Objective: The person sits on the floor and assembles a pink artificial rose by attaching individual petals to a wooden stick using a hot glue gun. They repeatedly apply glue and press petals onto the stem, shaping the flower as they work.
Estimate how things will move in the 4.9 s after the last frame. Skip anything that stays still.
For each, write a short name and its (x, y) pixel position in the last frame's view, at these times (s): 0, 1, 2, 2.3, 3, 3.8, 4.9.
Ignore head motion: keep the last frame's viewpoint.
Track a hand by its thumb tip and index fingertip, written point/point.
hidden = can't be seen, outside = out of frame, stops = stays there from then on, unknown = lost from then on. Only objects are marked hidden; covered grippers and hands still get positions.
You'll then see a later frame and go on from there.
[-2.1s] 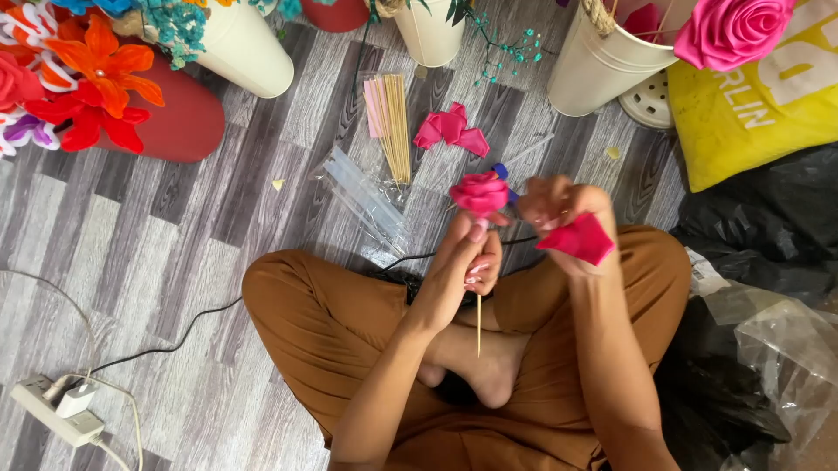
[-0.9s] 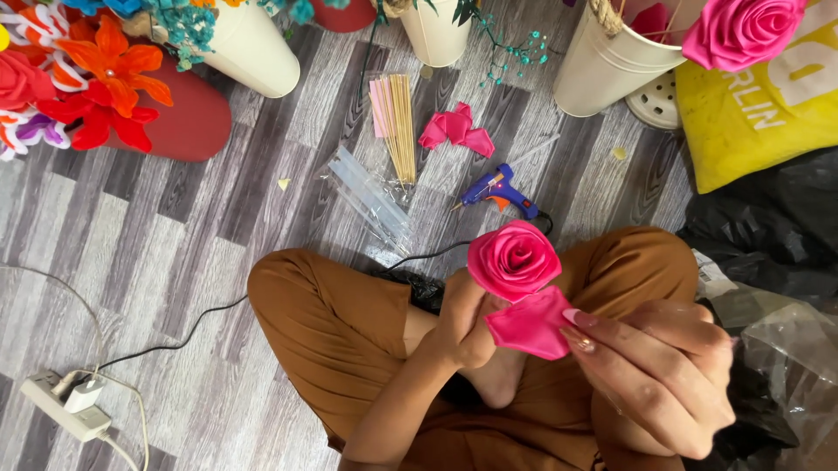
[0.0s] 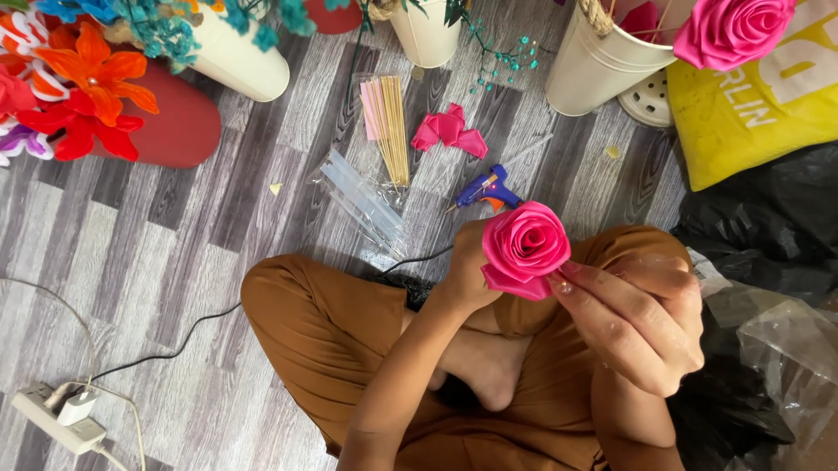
pink ribbon rose: (526, 242) (526, 264) (508, 292) (511, 290) (507, 286) (511, 270) (505, 255)
pink ribbon petal: (516, 280) (521, 299) hidden hidden hidden hidden hidden
left hand: (548, 262)/(536, 237) (541, 248)/(529, 259) (521, 261)/(503, 267) (515, 254)/(504, 266) (523, 262)/(506, 264) (513, 275)/(506, 255) (497, 242)/(495, 250)
right hand: (568, 289)/(558, 282) (578, 305)/(567, 296) (562, 281)/(531, 267) (559, 282)/(530, 267) (552, 311)/(532, 272) (471, 276)/(536, 248) (476, 252)/(505, 237)

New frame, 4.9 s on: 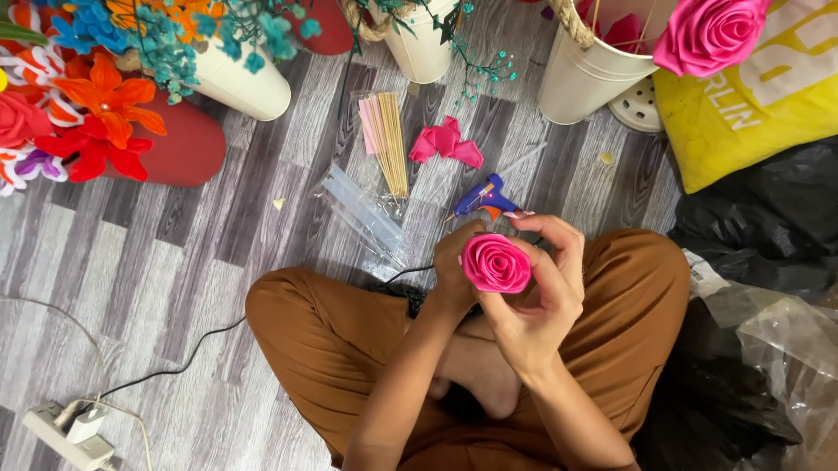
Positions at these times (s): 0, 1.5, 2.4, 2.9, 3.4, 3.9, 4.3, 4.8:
pink ribbon rose: (496, 263) (481, 266) (487, 264) (481, 262) (461, 236) (462, 240) (459, 247) (448, 234)
left hand: (488, 251)/(489, 259) (482, 276)/(491, 241) (503, 278)/(504, 247) (498, 258)/(499, 251) (458, 241)/(470, 223) (460, 254)/(477, 243) (462, 257)/(474, 253) (466, 252)/(470, 259)
right hand: (466, 261)/(493, 245) (469, 280)/(460, 253) (480, 278)/(477, 251) (474, 309)/(487, 237) (442, 277)/(448, 207) (454, 274)/(445, 187) (451, 280)/(430, 214) (453, 271)/(435, 186)

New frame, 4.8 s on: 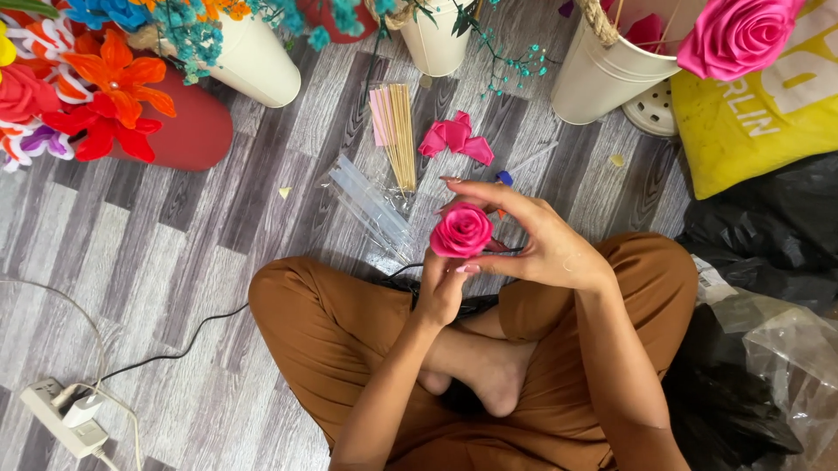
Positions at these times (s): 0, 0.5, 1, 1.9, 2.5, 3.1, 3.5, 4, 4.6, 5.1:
pink ribbon rose: (461, 232) (465, 227) (385, 230) (430, 172) (386, 180) (397, 169) stops
wooden stem stick: hidden hidden hidden (426, 210) (396, 216) (397, 206) stops
pink ribbon petal: (478, 149) (478, 149) (474, 148) (484, 195) (445, 179) stops
blue hot glue gun: (501, 183) (501, 183) (501, 183) (501, 183) (494, 197) (507, 170) (505, 169) (507, 167) stops
left hand: (477, 251)/(481, 258) (480, 256)/(491, 258) (420, 237)/(423, 238) (464, 201)/(443, 224) (420, 198)/(423, 201) (424, 188)/(420, 203) stops
right hand: (466, 269)/(453, 182) (477, 255)/(474, 175) (478, 157)/(480, 141) (493, 203)/(473, 189) (489, 225)/(513, 199) (498, 192)/(519, 183) (496, 192)/(524, 173) (500, 190)/(528, 170) stops

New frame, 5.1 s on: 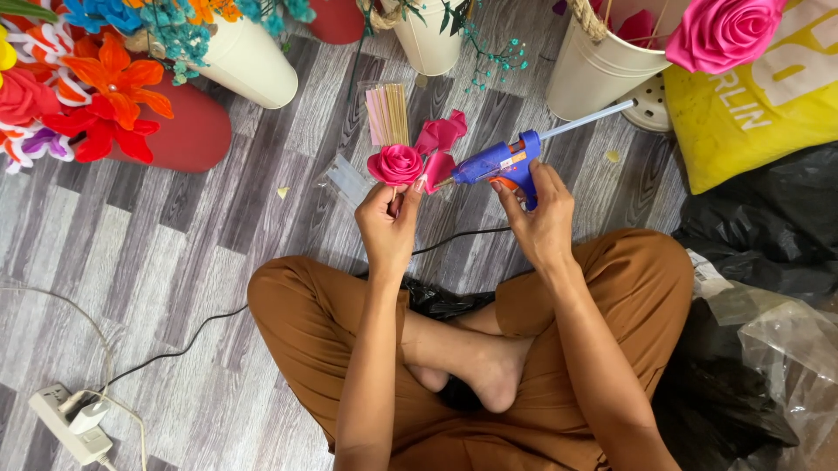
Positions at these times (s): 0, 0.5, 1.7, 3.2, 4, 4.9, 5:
pink ribbon rose: (395, 165) (392, 166) (387, 165) (458, 187) (455, 191) (501, 291) (504, 303)
wooden stem stick: (393, 201) (391, 203) (387, 202) (492, 284) hidden hidden hidden
pink ribbon petal: (439, 170) (437, 172) (431, 172) (516, 207) (522, 245) (518, 359) (519, 363)
blue hot glue gun: (504, 161) (509, 160) (518, 156) (502, 183) stops
left hand: (417, 184)/(412, 202) (416, 184)/(409, 206) (413, 185)/(409, 205) (490, 213)/(483, 228) (463, 223)/(488, 216) (510, 322)/(511, 290) (510, 329)/(511, 293)
right hand: (497, 184)/(522, 169) (504, 182)/(530, 167) (508, 177)/(536, 159) (509, 211)/(494, 193) (542, 238)/(554, 228) (550, 357)/(575, 353) (550, 356)/(577, 354)

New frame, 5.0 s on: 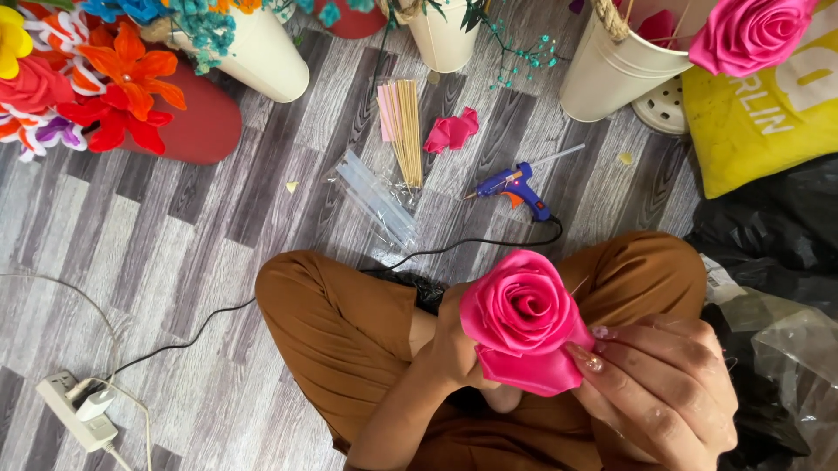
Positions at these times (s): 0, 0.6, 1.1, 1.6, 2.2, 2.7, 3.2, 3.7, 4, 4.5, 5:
pink ribbon rose: (517, 304) (525, 333) (532, 344) (533, 355) (520, 379) (501, 328) (515, 218) (522, 204) (515, 202) (532, 201) (538, 204)
wooden stem stick: hidden hidden hidden hidden (449, 256) (415, 237) hidden hidden hidden hidden hidden
pink ribbon petal: (533, 365) (543, 388) (539, 398) hidden hidden hidden hidden hidden hidden hidden hidden
left hand: (523, 330)/(524, 293) (538, 322)/(528, 317) (543, 309)/(531, 312) (536, 298)/(532, 307) (500, 281)/(505, 315) (478, 253)/(481, 276) (529, 208)/(502, 214) (534, 190)/(510, 209) (525, 189)/(505, 206) (523, 197)/(512, 207) (518, 196)/(520, 209)
right hand: (565, 358)/(594, 358) (575, 373)/(599, 366) (590, 394)/(592, 378) (587, 392)/(588, 381) (589, 391)/(605, 371) (542, 308)/(524, 288) (555, 204)/(536, 194) (561, 194)/(532, 186) (513, 254)/(528, 181) (487, 216)/(540, 184) (499, 204)/(548, 192)

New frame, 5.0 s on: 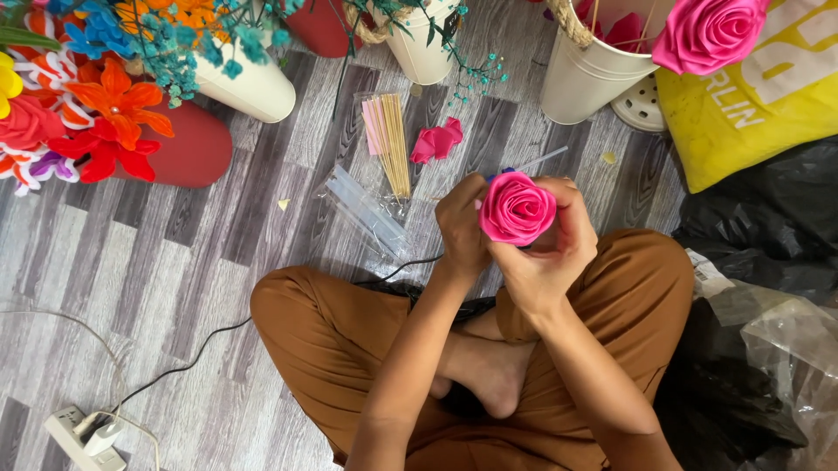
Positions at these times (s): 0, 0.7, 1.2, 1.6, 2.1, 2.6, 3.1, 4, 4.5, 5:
pink ribbon rose: (517, 208) (506, 206) (504, 205) (505, 207) (521, 202) (551, 156) (522, 173) (496, 261) (486, 260) (492, 254)
wooden stem stick: hidden hidden hidden hidden hidden (487, 196) (454, 171) (431, 259) (444, 232) (451, 233)
left hand: (497, 201)/(503, 213) (496, 200)/(505, 205) (494, 201)/(512, 198) (492, 208)/(502, 215) (487, 203)/(494, 211) (475, 209)/(485, 217) (486, 179)/(488, 141) (479, 274)/(481, 245) (492, 261)/(487, 220) (499, 253)/(497, 230)
right hand: (478, 211)/(524, 196) (486, 215)/(515, 194) (479, 213)/(511, 186) (477, 216)/(507, 182) (496, 210)/(527, 173) (557, 165)/(535, 168) (528, 183)/(503, 186) (488, 277)/(494, 218) (483, 259)/(484, 223) (492, 250)/(496, 220)

